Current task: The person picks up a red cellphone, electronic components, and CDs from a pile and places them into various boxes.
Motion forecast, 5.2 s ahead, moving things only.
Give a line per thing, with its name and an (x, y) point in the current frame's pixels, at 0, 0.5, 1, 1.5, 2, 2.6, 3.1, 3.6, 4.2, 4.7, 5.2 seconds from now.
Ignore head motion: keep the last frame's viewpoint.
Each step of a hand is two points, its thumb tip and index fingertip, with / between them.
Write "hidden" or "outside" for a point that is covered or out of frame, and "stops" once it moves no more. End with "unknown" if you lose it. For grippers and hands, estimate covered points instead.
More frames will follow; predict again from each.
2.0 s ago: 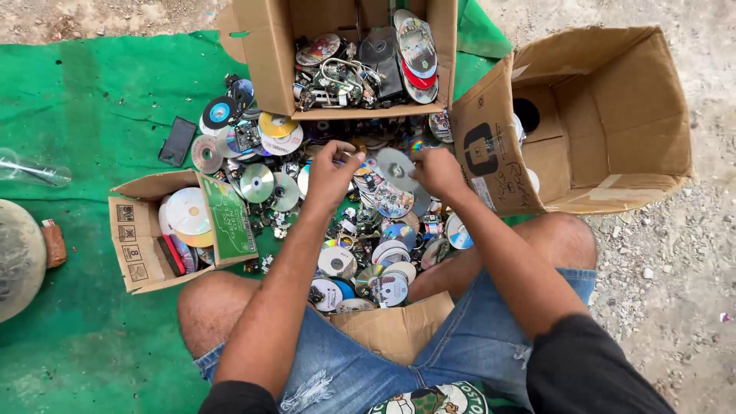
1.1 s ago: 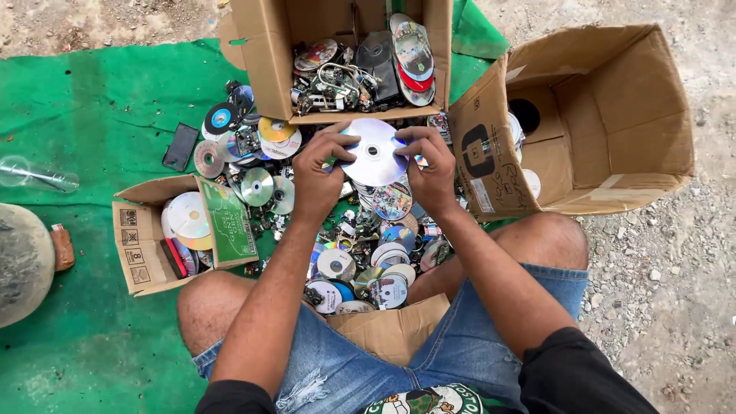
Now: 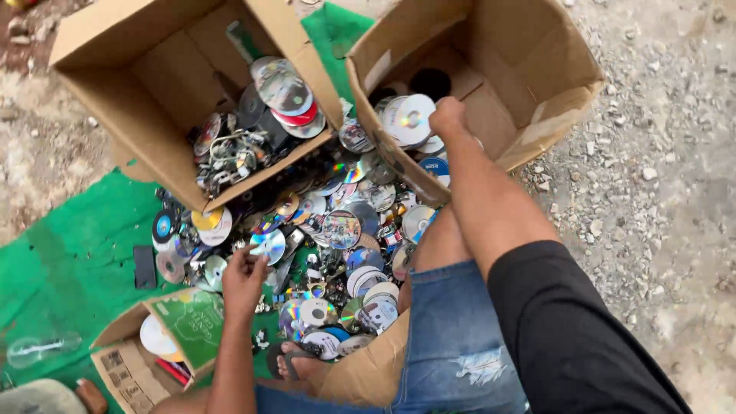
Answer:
multicoloured picture CD: (340, 229) (340, 229) (340, 229) (338, 236) (268, 224) (244, 228) (237, 219) (143, 265) (162, 332) (155, 354) (155, 354)
blue reflective CD with handwriting: (365, 262) (365, 262) (365, 262) (365, 262) (365, 262) (365, 262) (365, 262) (365, 262) (365, 262) (365, 262) (332, 245)
left hand: (265, 257)/(260, 246) (271, 257)/(267, 249) (264, 250)/(259, 239) (247, 242)/(243, 233) (236, 245)/(231, 233) (205, 253)/(207, 257) (214, 240)/(209, 234) (116, 294)/(105, 289) (157, 357)/(152, 354) (103, 350)/(103, 363) (202, 262)/(193, 250)
right hand: (435, 132)/(438, 119) (405, 93)/(414, 91) (323, 202)/(320, 201) (337, 229)/(320, 220) (279, 219)/(273, 207) (259, 216)/(254, 220) (246, 210)/(243, 195) (263, 214)/(250, 206) (279, 244)/(273, 238) (352, 246)/(343, 233) (362, 254)/(357, 253)

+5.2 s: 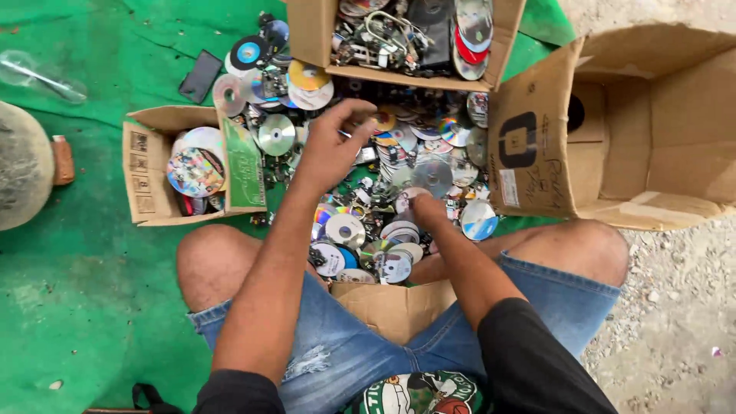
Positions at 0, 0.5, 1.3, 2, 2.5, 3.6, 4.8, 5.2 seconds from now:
blue reflective CD with handwriting: (420, 186) (427, 141) (419, 119) (452, 74) (477, 24) stops
pinkish CD printed with faces: (411, 204) (411, 204) (411, 204) (411, 204) (411, 204) (410, 157) (449, 120) (447, 98)
left hand: (374, 125)/(374, 107) (401, 144)/(407, 128) (394, 119)/(398, 111) (388, 133)/(380, 125) (391, 134)/(381, 127) (383, 123)/(373, 112) (401, 122)/(412, 121) (399, 115)/(397, 108)
right hand: (417, 211)/(410, 207) (455, 146)/(457, 132) (438, 124)/(446, 107) (465, 91)/(468, 90) (467, 73)/(478, 68) (415, 167)/(419, 154) (463, 112)/(464, 117) (460, 108)/(468, 100)

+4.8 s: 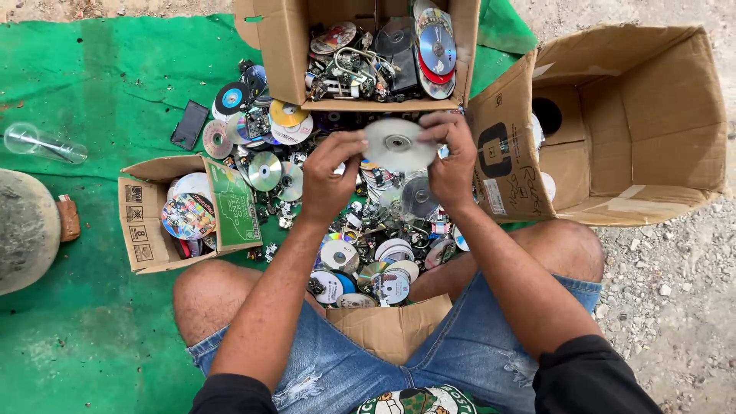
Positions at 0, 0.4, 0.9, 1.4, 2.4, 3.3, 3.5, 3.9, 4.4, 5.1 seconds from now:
pinkish CD printed with faces: (398, 144) (394, 123) (563, 106) (527, 132) (538, 123) stops
clear transparent disc: hidden hidden hidden hidden hidden (390, 153) (395, 147) (382, 127) (421, 74) (438, 42)
left hand: (360, 149)/(368, 147) (360, 142)/(358, 136) (352, 160)/(351, 161) (350, 171)/(353, 171) (341, 133)/(345, 132) (366, 155)/(370, 147) (369, 151)/(376, 145) (354, 128)/(358, 121) (356, 147)/(351, 139) (356, 144)/(352, 138)
right hand: (419, 132)/(420, 137) (417, 129)/(421, 121) (577, 121)/(580, 109) (550, 133)/(546, 130) (387, 198)/(382, 189) (412, 157)/(416, 143) (421, 146)/(420, 135) (409, 131)/(409, 125) (440, 84)/(440, 86) (384, 173)/(380, 165)

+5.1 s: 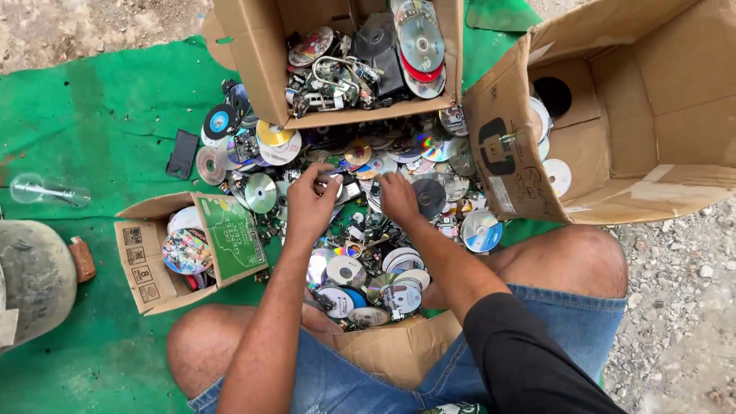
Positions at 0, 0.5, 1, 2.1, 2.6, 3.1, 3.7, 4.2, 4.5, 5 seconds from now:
small black and silver electronic component: hidden hidden (335, 152) (358, 161) (347, 109) hidden hidden hidden hidden hidden
small green circuit board: hidden hidden hidden hidden hidden hidden (358, 208) (354, 180) (344, 175) (348, 175)
left hand: (338, 178)/(334, 170) (339, 173)/(336, 165) (320, 166)/(317, 150) (322, 174)/(328, 168) (264, 155)/(270, 156) (248, 147)/(257, 148) (292, 158)/(296, 158) (351, 182)/(351, 164) (342, 178)/(339, 164) (339, 182)/(335, 181)
right hand: (381, 188)/(376, 181) (382, 194)/(380, 189) (348, 145)/(340, 129) (372, 161)/(370, 154) (346, 109)/(345, 105) (351, 223)/(348, 223) (356, 216)/(349, 195) (357, 197)/(358, 167) (347, 184)/(350, 156) (354, 184)/(356, 154)

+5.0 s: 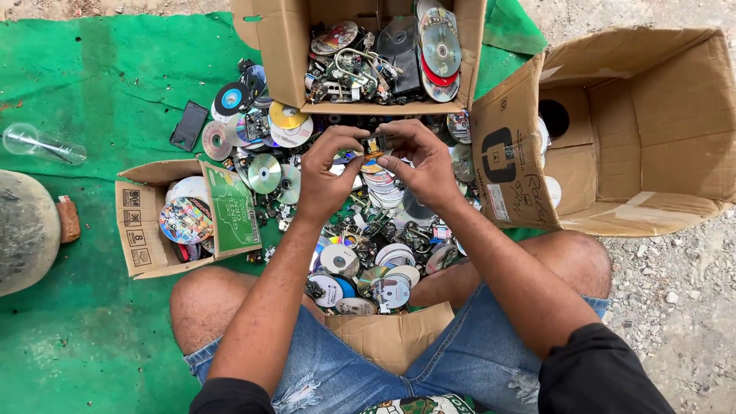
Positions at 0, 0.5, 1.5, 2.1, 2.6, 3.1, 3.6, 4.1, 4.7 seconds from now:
small green circuit board: (374, 147) (451, 113) hidden hidden hidden hidden hidden hidden hidden
black smartphone with white label: hidden hidden hidden hidden hidden hidden hidden (391, 175) (394, 133)
left hand: (364, 153)/(363, 149) (366, 157)/(363, 144) (350, 192)/(347, 186) (349, 149)/(350, 145) (344, 136)/(345, 131) (354, 140)/(353, 138) (354, 142)/(353, 139) (365, 159)/(352, 134) (365, 147)/(369, 137)
right hand: (377, 157)/(383, 129) (467, 106)/(458, 97) (542, 134)/(547, 132) (402, 182)/(395, 183) (381, 232)/(376, 229) (384, 242)/(380, 244) (388, 254)/(392, 246) (408, 166)/(410, 159) (425, 120)/(414, 108)

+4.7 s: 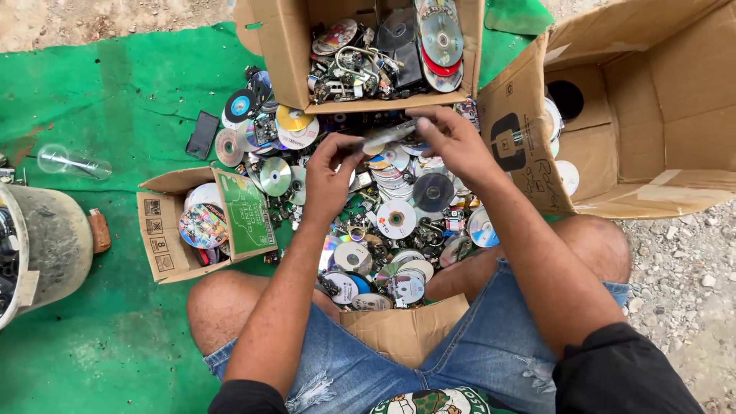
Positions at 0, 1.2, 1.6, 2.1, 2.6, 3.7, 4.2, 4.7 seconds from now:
black smartphone with white label: (389, 136) (409, 139) (380, 126) (244, 146) (187, 201) hidden hidden hidden
small dark circuit component: hidden hidden hidden hidden hidden (387, 234) (361, 160) (362, 159)
left hand: (361, 152)/(364, 142) (373, 158)/(385, 157) (353, 145)/(353, 136) (219, 139)/(218, 129) (159, 205)/(161, 205) (355, 203)/(357, 172) (334, 176)/(330, 145) (348, 167)/(352, 155)
right hand: (418, 120)/(408, 109) (444, 112)/(427, 90) (425, 122)/(411, 112) (424, 129)/(416, 120) (388, 157)/(381, 151) (389, 256)/(385, 236) (366, 170)/(361, 146) (373, 166)/(366, 137)

